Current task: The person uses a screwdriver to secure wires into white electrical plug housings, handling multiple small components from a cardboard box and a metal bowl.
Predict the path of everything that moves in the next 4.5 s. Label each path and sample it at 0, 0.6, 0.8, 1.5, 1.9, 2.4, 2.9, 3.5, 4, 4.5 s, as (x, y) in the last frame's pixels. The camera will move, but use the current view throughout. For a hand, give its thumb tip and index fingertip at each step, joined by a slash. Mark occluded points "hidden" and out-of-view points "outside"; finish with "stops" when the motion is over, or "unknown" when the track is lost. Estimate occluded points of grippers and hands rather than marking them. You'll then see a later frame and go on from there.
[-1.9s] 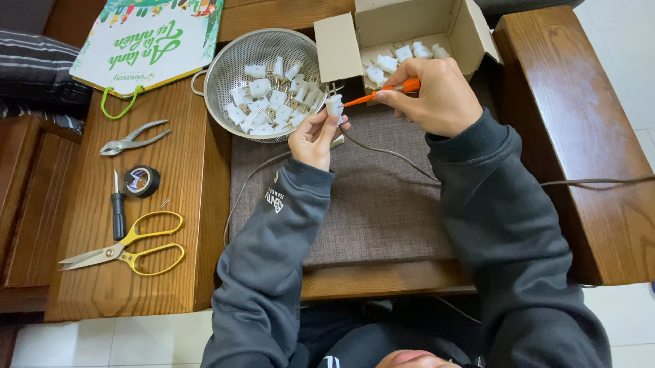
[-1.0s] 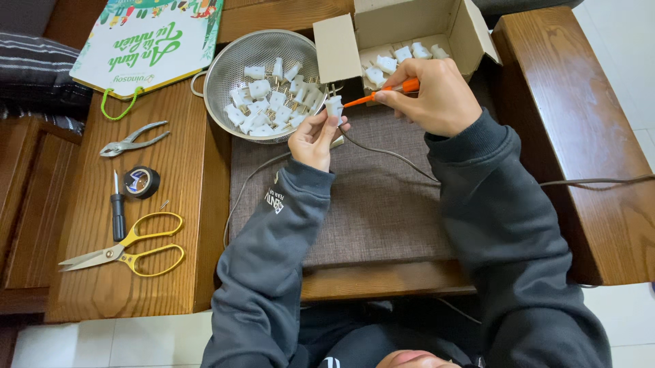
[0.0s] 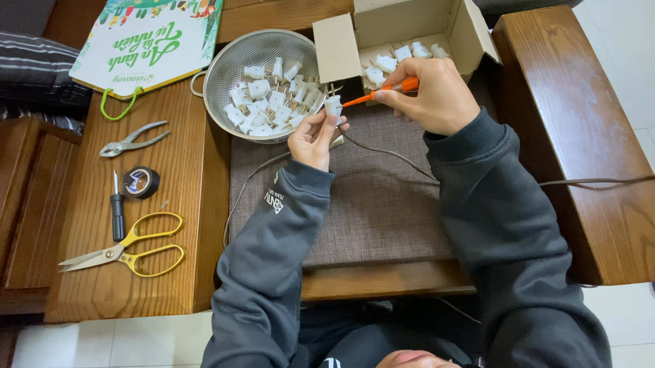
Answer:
orange screwdriver: (380, 94) (379, 93) (379, 94) (379, 94) (379, 94) (381, 85) (372, 98) (366, 120) stops
right hand: (376, 93)/(390, 95) (376, 93)/(388, 94) (376, 92)/(387, 94) (376, 91)/(386, 96) (376, 91)/(388, 97) (381, 81)/(388, 89) (378, 97)/(370, 91) (370, 125)/(376, 114) stops

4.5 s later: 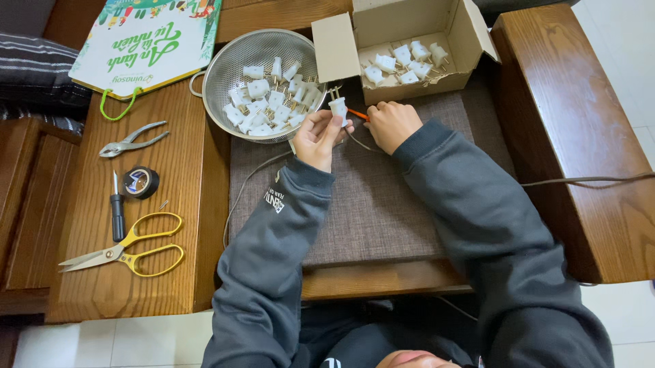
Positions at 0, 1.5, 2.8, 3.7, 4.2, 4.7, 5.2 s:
orange screwdriver: (363, 117) (378, 117) (378, 118) (383, 106) (377, 102) (379, 105) (380, 109)
white plug with gray cord: (338, 109) (374, 148) (371, 152) (368, 146) (364, 137) (376, 139) (390, 146)
left hand: (340, 116)/(334, 113) (378, 158)/(373, 138) (373, 158)/(378, 147) (370, 150)/(372, 139) (368, 141)/(367, 129) (378, 145)/(378, 132) (389, 155)/(388, 145)
right hand: (370, 124)/(375, 116) (405, 145)/(400, 140) (385, 131)/(396, 117) (393, 117)/(397, 109) (394, 110)/(393, 102) stops

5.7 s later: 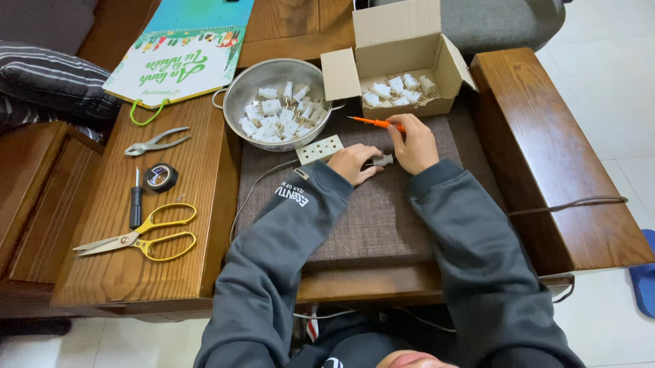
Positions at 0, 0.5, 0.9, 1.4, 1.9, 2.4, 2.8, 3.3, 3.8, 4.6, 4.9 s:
orange screwdriver: (377, 123) (385, 122) (387, 123) (392, 118) (394, 119) (389, 125) (388, 126) (395, 129) (396, 120) (391, 131) (391, 131)
white plug with gray cord: (382, 160) (382, 160) (381, 160) (374, 150) (352, 123) (354, 126) (356, 132) (359, 139) (371, 154) (364, 133) (374, 131)
left hand: (379, 168)/(380, 154) (379, 168)/(380, 155) (377, 168)/(379, 155) (374, 157)/(375, 145) (354, 130)/(344, 114) (356, 130)/(349, 116) (359, 135)/(355, 121) (363, 143)/(360, 136) (376, 159)/(369, 149) (367, 140)/(360, 134) (370, 150)/(366, 134)
right hand: (389, 127)/(388, 120) (388, 129)/(388, 121) (388, 129)/(387, 122) (396, 119)/(397, 114) (407, 119)/(408, 120) (396, 125)/(398, 128) (391, 125)/(395, 127) (396, 126)/(399, 126) (403, 113)/(401, 115) (365, 138)/(367, 146) (377, 131)/(372, 122)

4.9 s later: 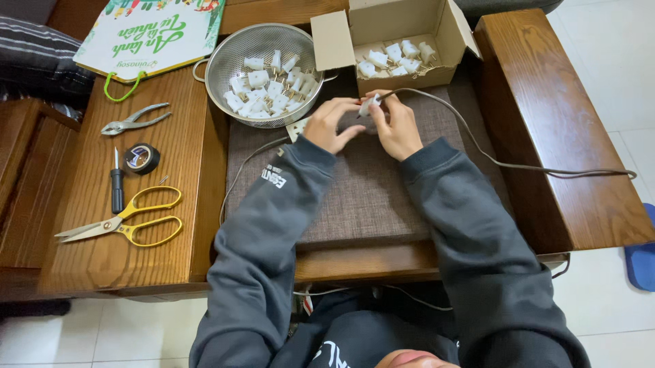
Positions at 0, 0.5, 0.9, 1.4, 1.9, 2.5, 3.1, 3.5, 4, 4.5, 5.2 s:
white plug with gray cord: (369, 104) (364, 103) (356, 106) (346, 117) stops
cream power strip: (301, 129) (341, 126) stops
left hand: (365, 126)/(360, 108) (352, 137)/(348, 104) (357, 138)/(348, 98) (353, 141)/(344, 94) (354, 139)/(343, 93) (349, 144)/(341, 119) stops
right hand: (372, 104)/(367, 94) (368, 99)/(361, 82) (360, 108)/(350, 88) (347, 115)/(338, 96) (348, 122)/(338, 104) (374, 116)/(373, 101) (376, 121)/(371, 102) stops

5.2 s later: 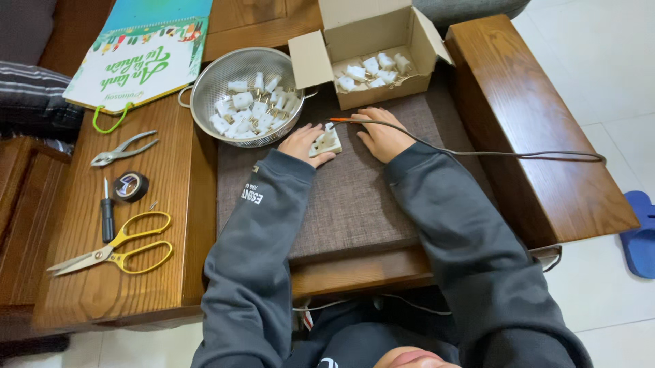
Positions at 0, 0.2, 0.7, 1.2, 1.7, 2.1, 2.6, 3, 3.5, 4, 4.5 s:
right hand: (358, 134)/(354, 117) (358, 133)/(354, 117) (358, 133)/(354, 117) (358, 133)/(354, 117) (358, 133)/(354, 117) (359, 132)/(355, 117) (358, 133)/(354, 117) (356, 124)/(354, 117) (339, 143)/(329, 130) (352, 198)/(341, 164) (376, 188)/(371, 156)

